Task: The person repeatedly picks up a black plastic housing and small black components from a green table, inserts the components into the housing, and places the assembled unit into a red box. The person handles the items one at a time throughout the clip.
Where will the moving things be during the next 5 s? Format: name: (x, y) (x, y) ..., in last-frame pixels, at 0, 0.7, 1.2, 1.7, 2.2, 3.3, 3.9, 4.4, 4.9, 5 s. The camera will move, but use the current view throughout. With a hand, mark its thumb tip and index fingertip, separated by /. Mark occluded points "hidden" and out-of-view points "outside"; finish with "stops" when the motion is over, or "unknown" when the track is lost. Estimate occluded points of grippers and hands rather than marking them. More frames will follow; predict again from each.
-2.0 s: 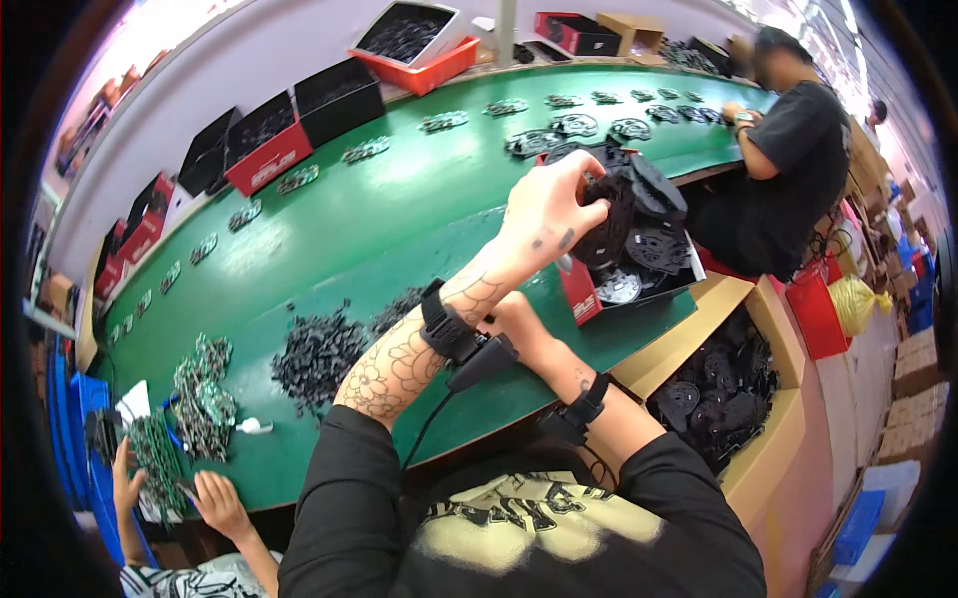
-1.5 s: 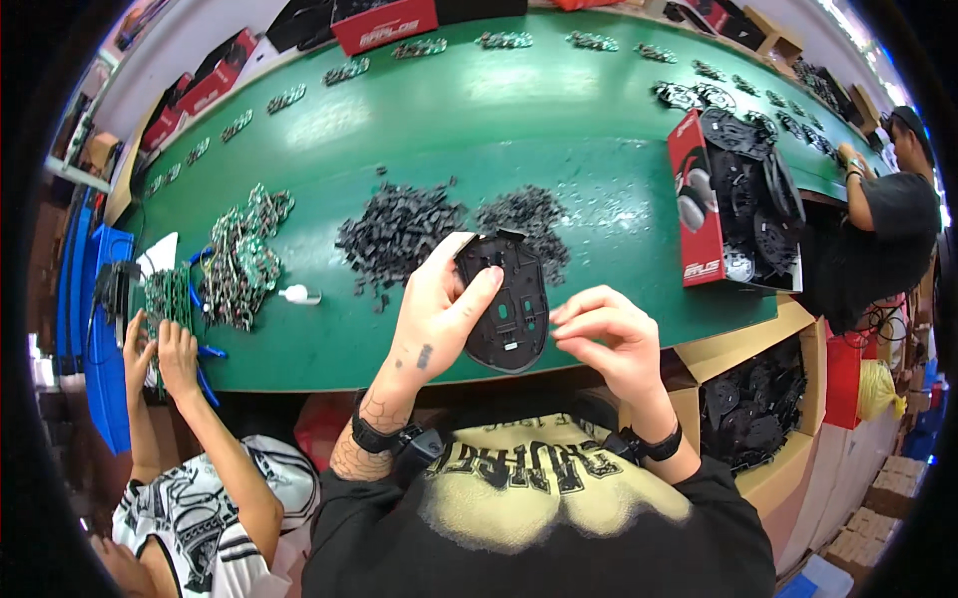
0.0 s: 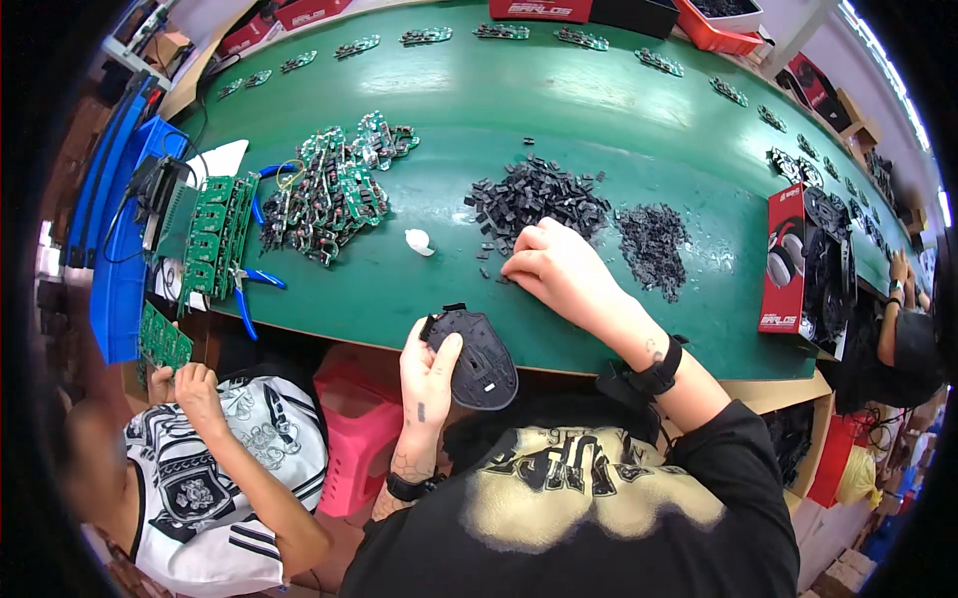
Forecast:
black plastic mouse housing: (476, 359) (570, 301) (628, 313) (654, 157) (711, 136) (768, 156) stops
black plastic mouse housing: hidden hidden hidden hidden hidden (701, 211) (606, 298) (604, 297) (589, 303) (583, 302)
left hand: (454, 334)/(448, 307) (569, 308)/(546, 250) (632, 311)/(645, 265) (649, 144)/(631, 126) (710, 125)/(687, 114) (722, 176)/(718, 137) (606, 270)/(599, 245) (605, 271)/(596, 245) (585, 275)/(574, 249) (580, 275)/(569, 248)
right hand: (517, 279)/(513, 270) (609, 301)/(610, 289) (655, 313)/(647, 290) (679, 249)/(677, 242) (667, 251)/(672, 245) (721, 287)/(718, 279) (629, 339)/(633, 326) (625, 338)/(630, 326) (609, 339)/(613, 327) (606, 339)/(610, 327)

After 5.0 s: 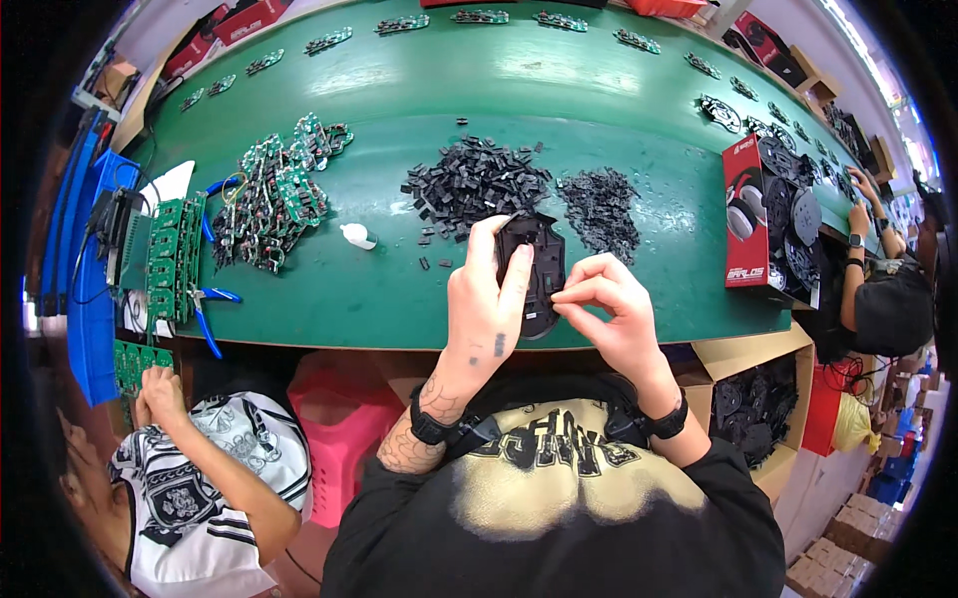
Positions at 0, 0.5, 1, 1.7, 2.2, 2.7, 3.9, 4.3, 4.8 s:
black plastic mouse housing: (531, 275) (474, 306) (414, 323) (569, 280) (634, 259) (627, 99) (693, 94) stops
left hand: (525, 248)/(511, 222) (460, 281)/(444, 251) (395, 313)/(368, 278) (564, 285)/(541, 221) (616, 249)/(629, 207) (608, 92)/(586, 76) (817, 233)/(816, 219) (503, 262)/(486, 218) (498, 269)/(481, 240)
right hand: (562, 311)/(564, 299) (508, 315)/(521, 292) (460, 269)/(459, 257) (581, 275)/(572, 252) (643, 253)/(637, 225) (660, 296)/(662, 287) (660, 298)/(665, 300) (655, 224)/(655, 210) (633, 204)/(639, 204)

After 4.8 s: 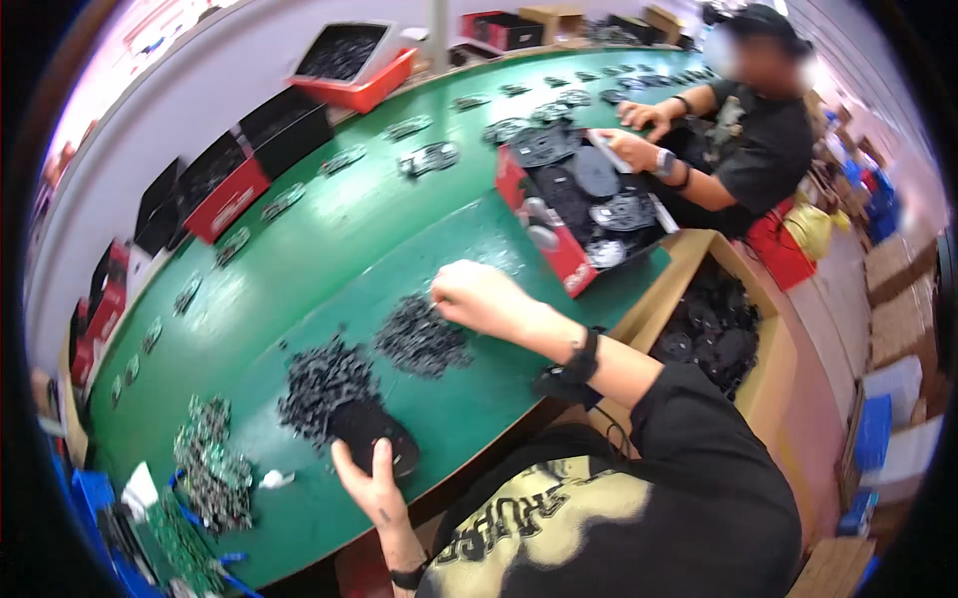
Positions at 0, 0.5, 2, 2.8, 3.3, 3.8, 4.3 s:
black plastic mouse housing: (373, 437) (367, 443) (347, 517) (369, 444) (404, 294) (373, 206) (387, 200)
left hand: (377, 444)/(354, 429) (372, 447)/(358, 426) (351, 524)/(330, 513) (384, 459)/(346, 441) (375, 285)/(359, 270) (363, 197)/(337, 195) (535, 146)/(521, 119)
right hand: (439, 312)/(444, 307) (425, 433)/(410, 425) (359, 475)/(348, 457) (386, 432)/(374, 407) (456, 325)/(449, 310) (451, 359)/(454, 352) (457, 338)/(456, 326)

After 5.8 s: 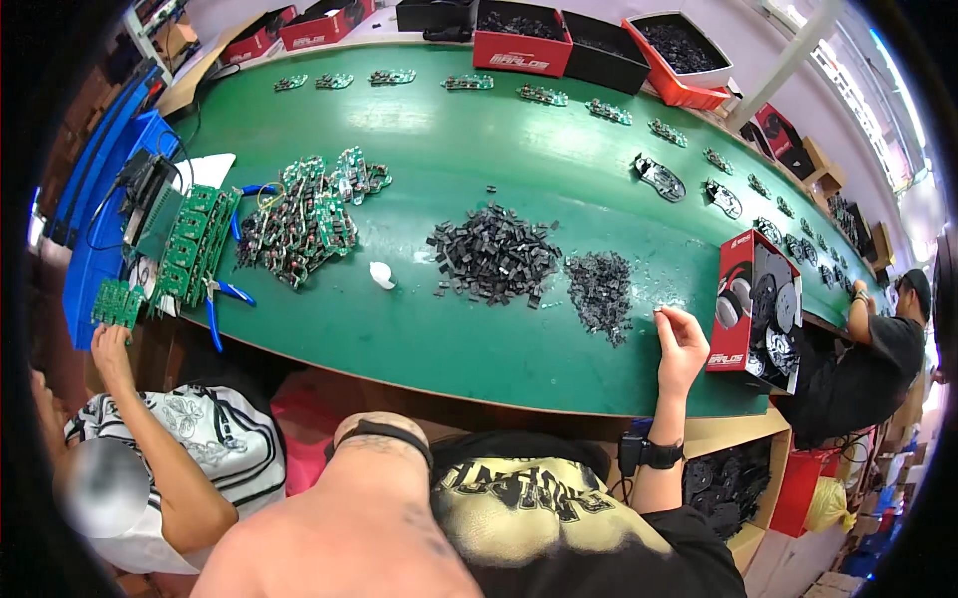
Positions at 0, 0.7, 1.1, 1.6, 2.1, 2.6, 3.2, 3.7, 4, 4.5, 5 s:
black plastic mouse housing: hidden (497, 344) (501, 346) (487, 342) (479, 332) (548, 337) (626, 327) (641, 356) (604, 368) (592, 241) (597, 158)
right hand: (661, 320)/(665, 311) (536, 378)/(536, 367) (531, 374)/(531, 363) (529, 348)/(542, 335) (535, 318)/(539, 312) (575, 341)/(572, 319) (651, 340)/(641, 317) (651, 363)/(645, 335) (617, 376)/(612, 346) (626, 319)/(628, 308) (613, 308)/(617, 306)

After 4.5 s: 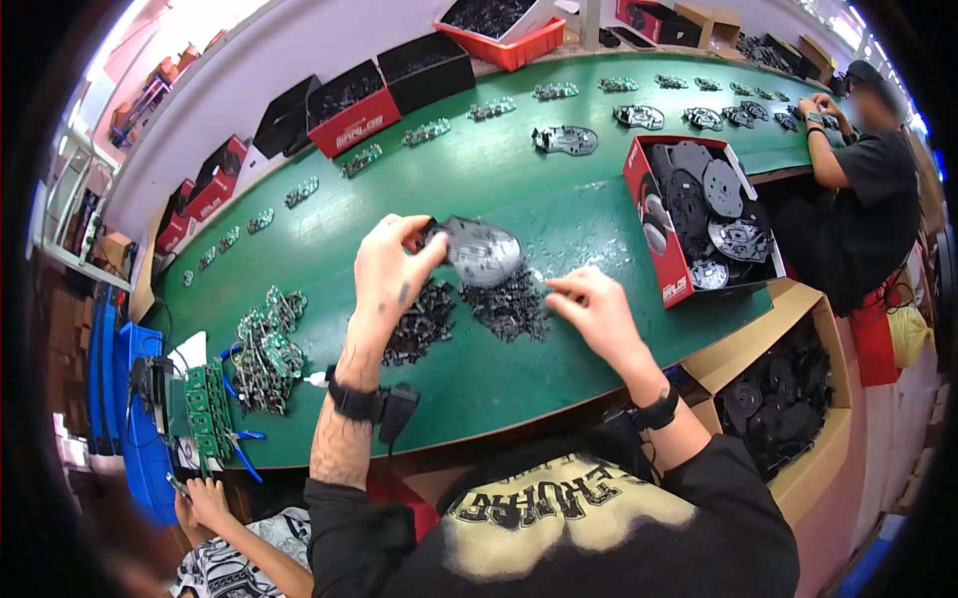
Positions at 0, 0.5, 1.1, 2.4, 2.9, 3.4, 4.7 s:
black plastic mouse housing: (476, 250) (474, 160) (502, 153) stops
black plastic mouse housing: hidden hidden hidden (666, 97) (482, 283) (453, 385) (441, 375)
left hand: (440, 239)/(425, 220) (463, 152)/(432, 148) (709, 138)/(694, 132) (649, 75)/(638, 73) (441, 256)/(425, 233) (438, 365)/(421, 340) (420, 361)/(405, 339)
right hand: (553, 300)/(553, 288) (533, 297)/(538, 292) (530, 304)/(529, 294) (531, 307)/(530, 297) (548, 304)/(542, 294) (506, 383)/(500, 374) (445, 255)/(460, 247)

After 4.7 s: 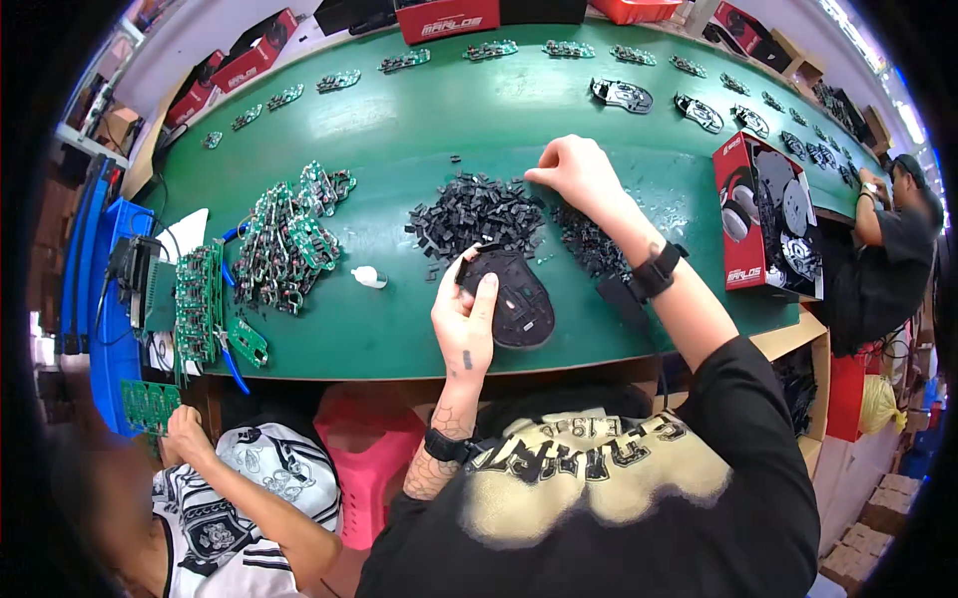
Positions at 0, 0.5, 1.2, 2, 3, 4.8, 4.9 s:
black plastic mouse housing: (509, 296) (519, 291) (523, 289) (522, 291) (629, 344) (647, 284) (650, 282)
small black plastic component: hidden (545, 268) (623, 353) (619, 353) hidden hidden hidden
left hand: (492, 276)/(474, 247) (503, 265)/(483, 238) (507, 263)/(500, 239) (508, 265)/(498, 238) (555, 416)/(565, 395) (535, 273)/(513, 266) (552, 227)/(530, 222)
right hand: (532, 172)/(546, 168) (560, 256)/(560, 248) (623, 358)/(622, 345) (620, 358)/(618, 347) (645, 359)/(639, 324) (662, 294)/(672, 269) (663, 293)/(673, 268)

